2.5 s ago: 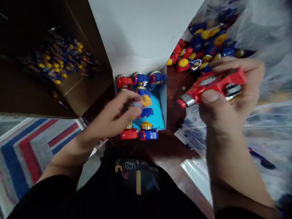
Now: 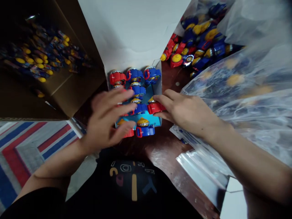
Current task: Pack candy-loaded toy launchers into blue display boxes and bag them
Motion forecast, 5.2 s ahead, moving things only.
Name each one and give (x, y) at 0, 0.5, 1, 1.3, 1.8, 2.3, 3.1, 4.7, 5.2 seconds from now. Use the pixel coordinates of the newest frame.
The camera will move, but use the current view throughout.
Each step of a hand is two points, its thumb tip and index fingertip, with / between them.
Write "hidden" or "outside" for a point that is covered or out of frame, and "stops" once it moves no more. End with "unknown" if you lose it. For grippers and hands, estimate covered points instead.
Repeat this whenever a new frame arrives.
blue toy launcher with yellow top: hidden hidden hidden (203, 101) (184, 120) (174, 107) (190, 131) (155, 92) (154, 89)
candy tube with yellow cap: hidden hidden hidden (98, 81) (139, 121) (133, 110) (145, 127) hidden hidden
left hand: (133, 118)/(137, 105) (71, 60)/(63, 53) (87, 84)/(86, 78) (102, 83)/(97, 73) (146, 131)/(151, 118) (140, 119)/(145, 105) (154, 136)/(149, 135) (138, 93)/(142, 84) (69, 55)/(57, 51)

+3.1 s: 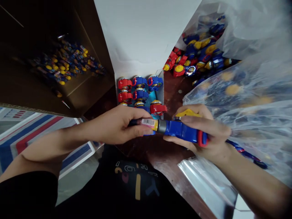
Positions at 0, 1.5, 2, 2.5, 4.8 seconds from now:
blue toy launcher with yellow top: (185, 130) (158, 98) (156, 95) stops
red toy launcher: hidden hidden hidden (190, 77) (199, 151)
left hand: (153, 131)/(149, 131) (142, 97)/(146, 89) (87, 64)/(78, 61) (106, 80)/(96, 74) (147, 143)/(152, 137)
right hand: (163, 137)/(173, 119) (159, 101)/(154, 86) (170, 72)/(184, 61) (182, 81)/(197, 67) (189, 153)/(198, 135)

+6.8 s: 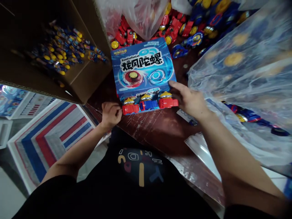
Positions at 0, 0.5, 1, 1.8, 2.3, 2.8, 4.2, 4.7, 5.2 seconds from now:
blue display box of launchers: (143, 73) (135, 79) (155, 91) (153, 100) stops
clear plastic bag: hidden hidden (212, 149) (261, 139) (262, 148) outside hidden hidden hidden
stack of clear plastic bags: (205, 152) (205, 152) (205, 152) (246, 138) (254, 150) (277, 170) (262, 183) (242, 174) (233, 169)
right hand: (175, 94)/(170, 82) (179, 86)/(172, 74) (243, 152)/(252, 155) (271, 128)/(271, 121) (239, 176)/outside outside unknown

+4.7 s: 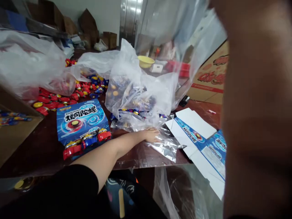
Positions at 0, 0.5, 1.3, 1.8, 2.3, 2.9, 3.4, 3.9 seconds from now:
clear plastic bag: (182, 47) (159, 52) (111, 118) (89, 150) (103, 173) (106, 181) (92, 198) (84, 205)
stack of clear plastic bags: (157, 141) (151, 141) stops

